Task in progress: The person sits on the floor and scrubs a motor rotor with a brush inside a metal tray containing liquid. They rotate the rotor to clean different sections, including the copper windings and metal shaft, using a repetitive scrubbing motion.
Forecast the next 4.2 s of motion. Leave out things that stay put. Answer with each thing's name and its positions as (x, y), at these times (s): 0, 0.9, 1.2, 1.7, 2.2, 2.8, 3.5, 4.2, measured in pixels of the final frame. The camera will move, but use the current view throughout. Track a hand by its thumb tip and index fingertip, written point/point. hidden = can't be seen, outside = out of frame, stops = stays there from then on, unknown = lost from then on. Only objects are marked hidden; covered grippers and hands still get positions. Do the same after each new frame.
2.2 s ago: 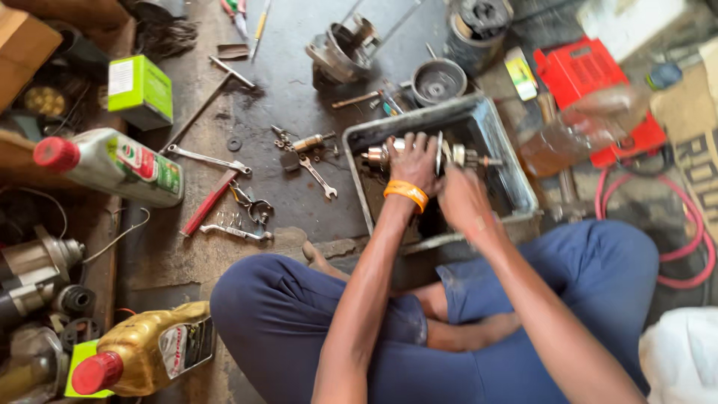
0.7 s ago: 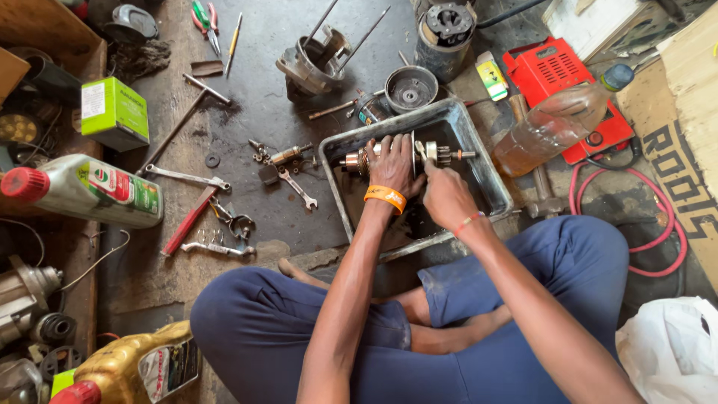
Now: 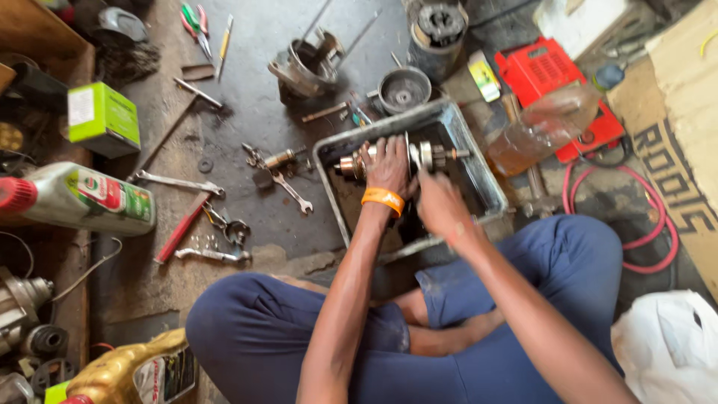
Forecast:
motor rotor with copper windings: (399, 158) (398, 159) (398, 158) (396, 155) (400, 166) (398, 175) (404, 183) (403, 184)
small scrubbing brush: (420, 164) (458, 191) (432, 211) (417, 149) (423, 166) (440, 210) (454, 163) (453, 166)
left hand: (418, 172)/(395, 134) (420, 171)/(397, 138) (425, 164)/(397, 128) (391, 154)/(393, 136) (409, 189)/(398, 149) (408, 191)/(393, 158) (442, 183)/(434, 159) (440, 182)/(433, 159)
right hand: (426, 190)/(422, 174) (470, 209)/(463, 200) (445, 210)/(439, 204) (424, 172)/(417, 157) (429, 192)/(419, 171) (450, 209)/(439, 199) (464, 180)/(457, 162) (465, 186)/(458, 170)

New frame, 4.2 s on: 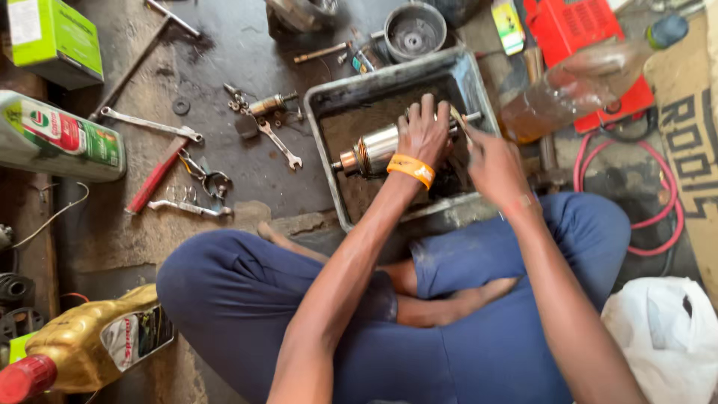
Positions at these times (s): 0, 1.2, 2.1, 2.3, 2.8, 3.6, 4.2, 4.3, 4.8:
small scrubbing brush: (463, 127) (452, 110) (464, 141) (451, 129) (479, 165) (465, 125) (457, 125) (473, 153) (486, 144)
left hand: (443, 143)/(439, 115) (422, 114)/(421, 100) (435, 157)/(440, 122) (426, 155)/(435, 125) (432, 125)/(432, 115) (437, 123)/(440, 105) (437, 137)/(439, 121) (431, 134)/(435, 112) (428, 135)/(418, 106)
right hand: (473, 151)/(468, 131) (462, 132)/(457, 110) (471, 154)/(461, 131) (469, 154)/(462, 136) (491, 179)/(480, 162) (474, 148)/(467, 128) (471, 149)/(466, 133) (481, 159)/(471, 142) (493, 159)/(481, 136)

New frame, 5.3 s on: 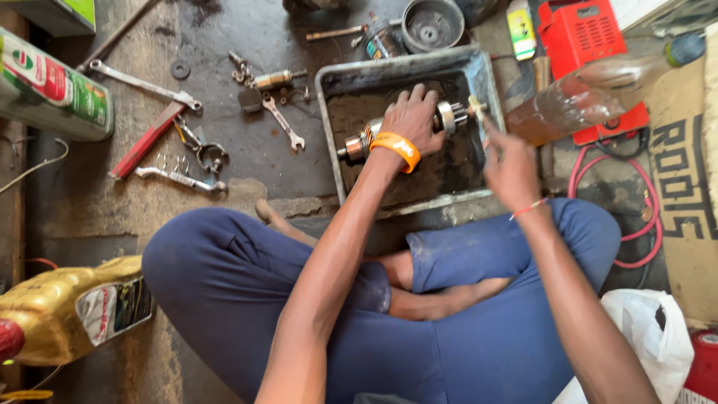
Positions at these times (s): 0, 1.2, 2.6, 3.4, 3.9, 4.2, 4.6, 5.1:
small scrubbing brush: (481, 120) (491, 125) (489, 115) (486, 135) (498, 109) (491, 118) (492, 122) (491, 167)
left hand: (443, 133)/(432, 103) (416, 153)/(413, 114) (412, 122)/(413, 108) (407, 142)/(413, 95) (411, 138)/(412, 105) (408, 139)/(410, 110) (409, 149)/(415, 104) (411, 123)/(413, 100)
right hand: (497, 142)/(495, 123) (498, 147)/(498, 123) (499, 142)/(497, 118) (491, 152)/(490, 131) (502, 139)/(499, 116) (501, 138)/(502, 115) (501, 144)/(503, 121) (501, 178)/(490, 162)

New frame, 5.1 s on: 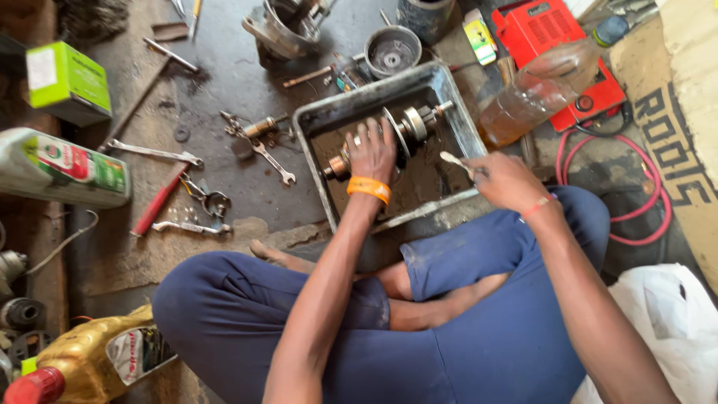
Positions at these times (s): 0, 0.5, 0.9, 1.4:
small scrubbing brush: (462, 164) (469, 113) (456, 118) (465, 119)
left hand: (383, 138)/(380, 118) (397, 166)/(386, 125) (395, 158)/(385, 125) (394, 157)/(385, 126)
right hand: (472, 173)/(461, 160) (483, 140)/(475, 121) (469, 132)/(459, 109) (467, 141)/(459, 121)

